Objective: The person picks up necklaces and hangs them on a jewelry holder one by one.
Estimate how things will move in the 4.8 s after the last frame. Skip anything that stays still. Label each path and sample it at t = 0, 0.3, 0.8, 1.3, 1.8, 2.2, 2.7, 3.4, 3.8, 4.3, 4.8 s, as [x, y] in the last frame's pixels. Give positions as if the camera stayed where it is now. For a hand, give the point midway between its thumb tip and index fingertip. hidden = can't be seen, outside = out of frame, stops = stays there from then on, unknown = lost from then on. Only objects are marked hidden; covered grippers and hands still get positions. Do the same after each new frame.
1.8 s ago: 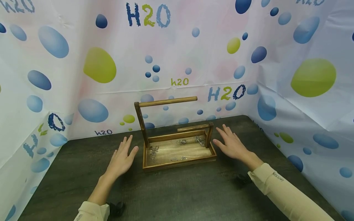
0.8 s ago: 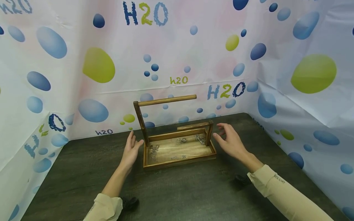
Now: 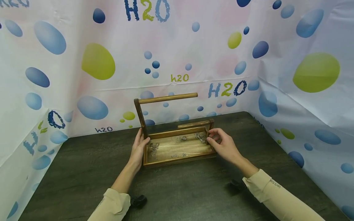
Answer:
left hand: [143, 132] [144, 133] [145, 133] [145, 133] [145, 133] [145, 133] [145, 133] [149, 133] [149, 134] [148, 137] [148, 139]
right hand: [208, 135] [203, 138] [196, 142] [190, 142] [184, 142] [180, 142] [175, 142] [168, 143] [164, 144] [161, 146] [159, 146]

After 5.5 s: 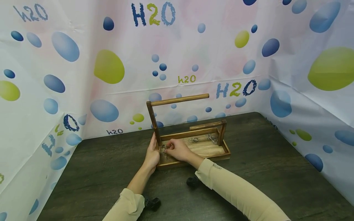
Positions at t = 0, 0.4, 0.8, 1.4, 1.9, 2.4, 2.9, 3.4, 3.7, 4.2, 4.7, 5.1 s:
silver chain necklace: [164, 150] [164, 150] [164, 151] [163, 151] [164, 151] [163, 151] [164, 151] [164, 150] [164, 148] [164, 147] [163, 144] [163, 139]
right hand: [165, 149] [164, 150] [163, 152] [164, 154] [164, 153] [165, 151] [162, 148] [160, 143] [159, 140] [159, 135] [159, 129] [160, 123]

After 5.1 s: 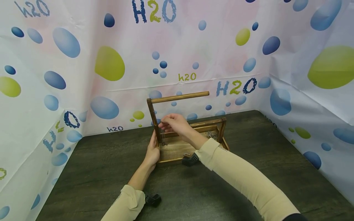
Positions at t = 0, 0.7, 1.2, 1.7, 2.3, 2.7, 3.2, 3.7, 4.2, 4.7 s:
silver chain necklace: [163, 136] [166, 133] [168, 129] [171, 125] [174, 124] [177, 122] [181, 121] [183, 120] [191, 116] [200, 114]
right hand: [160, 121] [163, 114] [165, 110] [167, 105] [171, 102] [175, 101] [178, 101] [184, 99] [192, 95] [200, 94]

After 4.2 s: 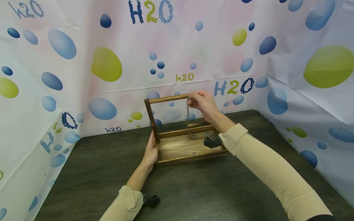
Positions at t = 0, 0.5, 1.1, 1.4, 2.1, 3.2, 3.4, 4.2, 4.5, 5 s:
silver chain necklace: [189, 117] [198, 114] [211, 112] [212, 110] [217, 106] [209, 107] [207, 107] [196, 108] [192, 110] [185, 112]
right hand: [189, 96] [197, 94] [207, 91] [209, 87] [215, 81] [207, 80] [204, 80] [191, 83] [186, 84] [178, 85]

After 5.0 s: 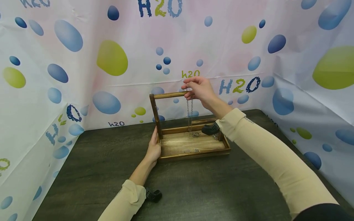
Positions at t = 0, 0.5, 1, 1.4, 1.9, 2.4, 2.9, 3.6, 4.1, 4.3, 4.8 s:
silver chain necklace: [190, 110] [182, 111] [175, 114] [173, 114] [169, 117] stops
right hand: [184, 82] [175, 84] [168, 86] [164, 87] [160, 91] [158, 94] [159, 103] [162, 110] [165, 111] [166, 111] [172, 110]

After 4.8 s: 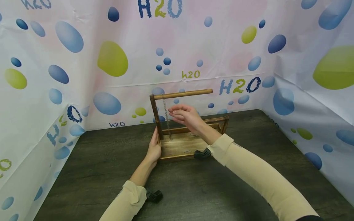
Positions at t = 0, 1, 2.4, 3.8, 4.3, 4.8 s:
right hand: [172, 110] [174, 131] [197, 131] [197, 139] [196, 139] [194, 136]

